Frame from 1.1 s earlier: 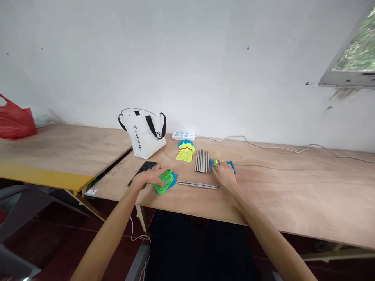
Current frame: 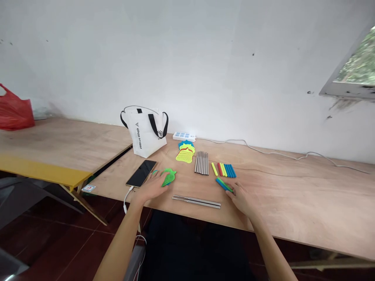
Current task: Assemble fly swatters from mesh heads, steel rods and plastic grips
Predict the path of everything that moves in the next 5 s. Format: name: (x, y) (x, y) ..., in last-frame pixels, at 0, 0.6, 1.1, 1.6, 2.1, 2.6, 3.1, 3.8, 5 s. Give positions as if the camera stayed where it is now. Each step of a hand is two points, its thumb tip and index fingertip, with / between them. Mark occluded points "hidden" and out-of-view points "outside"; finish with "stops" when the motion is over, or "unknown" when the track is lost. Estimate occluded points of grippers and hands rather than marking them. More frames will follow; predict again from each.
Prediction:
telescopic steel rod: (196, 203) (200, 186) (200, 186) (200, 187) (199, 185) (199, 186) (199, 186) (202, 189) (195, 186)
telescopic steel rod: (197, 200) (200, 184) stops
blue plastic grip: (222, 185) (224, 184) (224, 185) (224, 186) (226, 186) (227, 188) (224, 190) (217, 193) (212, 188)
left hand: (170, 188)/(173, 176) (199, 187)/(199, 185) (199, 187)/(198, 185) (200, 188)/(198, 187) (197, 185)/(197, 186) (197, 186)/(197, 186) (197, 185)/(196, 187) (202, 190)/(200, 188) (197, 186)/(198, 186)
right hand: (228, 189)/(224, 182) (230, 188)/(226, 182) (228, 189)/(227, 184) (227, 189)/(228, 186) (231, 189)/(229, 184) (227, 188)/(228, 187) (226, 189)/(224, 189) (219, 193)/(217, 189) (229, 188)/(222, 186)

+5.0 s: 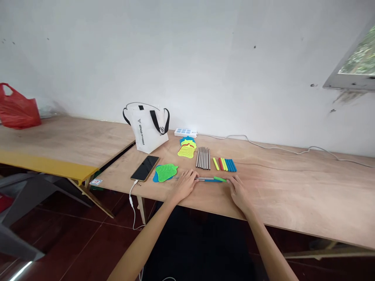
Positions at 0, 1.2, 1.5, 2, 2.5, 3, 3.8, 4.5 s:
green mesh swatter head: (166, 172) (166, 172) (166, 172) (166, 172) (166, 172) (166, 172) (169, 171) (174, 173)
telescopic steel rod: (196, 180) (199, 180) (200, 181) (200, 181) (201, 181) (201, 180) (203, 181) (204, 182)
blue plastic grip: (213, 181) (213, 181) (213, 181) (213, 185) (214, 186) (214, 185) (221, 183) (220, 184)
left hand: (198, 179)/(199, 180) (201, 181)/(202, 182) (198, 180)/(200, 181) (195, 182)/(201, 181) (194, 182)/(202, 179) (193, 181)/(200, 179) (169, 169)/(169, 164) (175, 171)/(173, 161)
right hand: (229, 182)/(223, 180) (220, 185)/(214, 183) (226, 181)/(220, 179) (219, 184)/(215, 181) (218, 186)/(213, 183) (219, 185)/(213, 183) (222, 185)/(220, 182) (219, 184)/(215, 182)

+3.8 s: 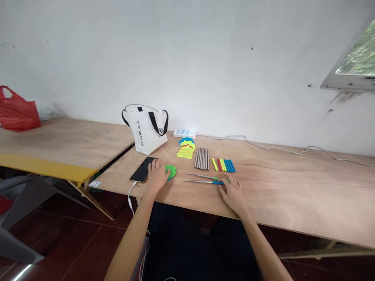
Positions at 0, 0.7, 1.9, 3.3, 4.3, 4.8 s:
green mesh swatter head: (168, 172) (173, 174) (182, 164) (184, 164) (184, 164) (187, 167)
telescopic steel rod: (202, 182) (203, 182) (210, 174) (208, 180) stops
telescopic steel rod: (202, 176) (202, 178) (210, 169) (209, 172) (208, 172) (209, 177)
blue plastic grip: (219, 183) (219, 184) (223, 180) (222, 188) stops
green plastic grip: (216, 180) (217, 181) hidden hidden hidden (239, 190)
left hand: (168, 169)/(168, 165) (174, 172)/(172, 162) (182, 158)/(180, 159) (183, 158)/(181, 159) (181, 158)/(180, 158) (187, 163)/(188, 159)
right hand: (221, 185)/(218, 182) (218, 185)/(214, 182) (226, 180)/(219, 172) (221, 181)/(216, 177) stops

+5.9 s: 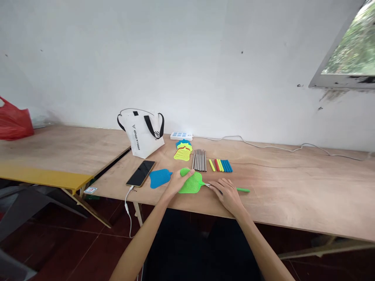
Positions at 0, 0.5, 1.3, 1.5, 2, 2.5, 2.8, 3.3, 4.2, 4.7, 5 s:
blue mesh swatter head: (160, 178) (161, 174) (163, 181) (162, 182) (161, 185) (171, 171) (175, 174) (176, 174) (176, 177) (185, 181) (189, 183)
telescopic steel rod: hidden (208, 185) (205, 186) (206, 183) (207, 181) (206, 176) (206, 176) (206, 176) (205, 181) (209, 186) (211, 188)
telescopic steel rod: (211, 186) (205, 181) stops
blue plastic grip: hidden (219, 190) (227, 185) (228, 185) (229, 185) hidden hidden hidden (236, 187) (239, 192) (242, 193)
left hand: (195, 171)/(191, 176) (177, 174)/(176, 168) (171, 182)/(168, 174) (168, 184)/(166, 172) (165, 180)/(166, 174) (176, 168)/(172, 168) (179, 165)/(175, 168) (180, 165)/(176, 167) (183, 169)/(181, 168) (192, 173)/(191, 171) (195, 172)/(195, 173)
right hand: (213, 186)/(209, 183) (217, 182)/(215, 181) (214, 186)/(212, 188) (216, 185)/(212, 185) (218, 184)/(212, 184) (221, 184)/(213, 180) (221, 185)/(211, 179) (222, 185)/(211, 179) (222, 187)/(210, 181) (211, 189)/(207, 184) (213, 188)/(207, 188)

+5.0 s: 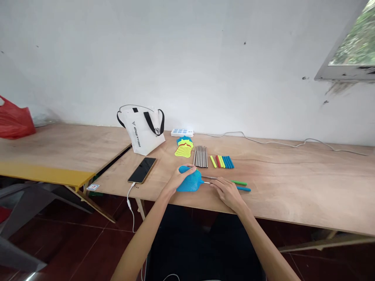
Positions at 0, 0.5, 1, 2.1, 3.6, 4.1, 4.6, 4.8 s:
blue mesh swatter head: (190, 180) (189, 180) (187, 177) (180, 175) stops
telescopic steel rod: (212, 184) (211, 184) (210, 180) (206, 177) stops
blue plastic grip: (243, 189) (243, 189) (240, 187) (224, 179) stops
left hand: (196, 168)/(196, 169) (197, 174)/(195, 172) (190, 171)/(185, 165) (180, 170)/(180, 167) stops
right hand: (214, 184)/(208, 184) (212, 185)/(209, 187) (213, 182)/(213, 181) (230, 181)/(227, 175) (226, 180)/(229, 183) stops

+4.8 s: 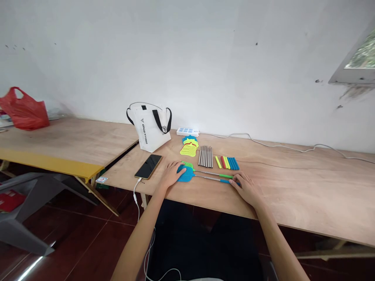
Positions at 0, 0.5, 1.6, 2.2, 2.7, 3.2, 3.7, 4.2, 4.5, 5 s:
blue mesh swatter head: (185, 174) (185, 174) (180, 173) (181, 176) (164, 170) (184, 179) (183, 179) (177, 177) (177, 176) (160, 171)
telescopic steel rod: (210, 179) (210, 179) (213, 176) (215, 181) (224, 175) (223, 182) (219, 185) (212, 186) (212, 186) (224, 176)
blue plastic grip: (228, 182) (228, 182) (232, 176) (246, 183) (265, 180) (259, 183) (252, 187) (247, 193) (248, 191) (266, 179)
left hand: (185, 169)/(185, 165) (185, 168)/(185, 165) (202, 176)/(200, 178) (210, 181)/(206, 183) (194, 172)/(189, 176) (213, 181)/(209, 184) (217, 185)/(212, 188) (213, 191)/(205, 188) (212, 187)/(204, 187) (197, 175)/(189, 177)
right hand: (231, 181)/(233, 184) (231, 180)/(233, 184) (235, 178)/(231, 176) (221, 182)/(219, 182) (256, 178)/(253, 178) (236, 182)/(233, 184) (224, 184)/(222, 186) (217, 187)/(221, 194) (220, 186)/(223, 192) (255, 179)/(256, 181)

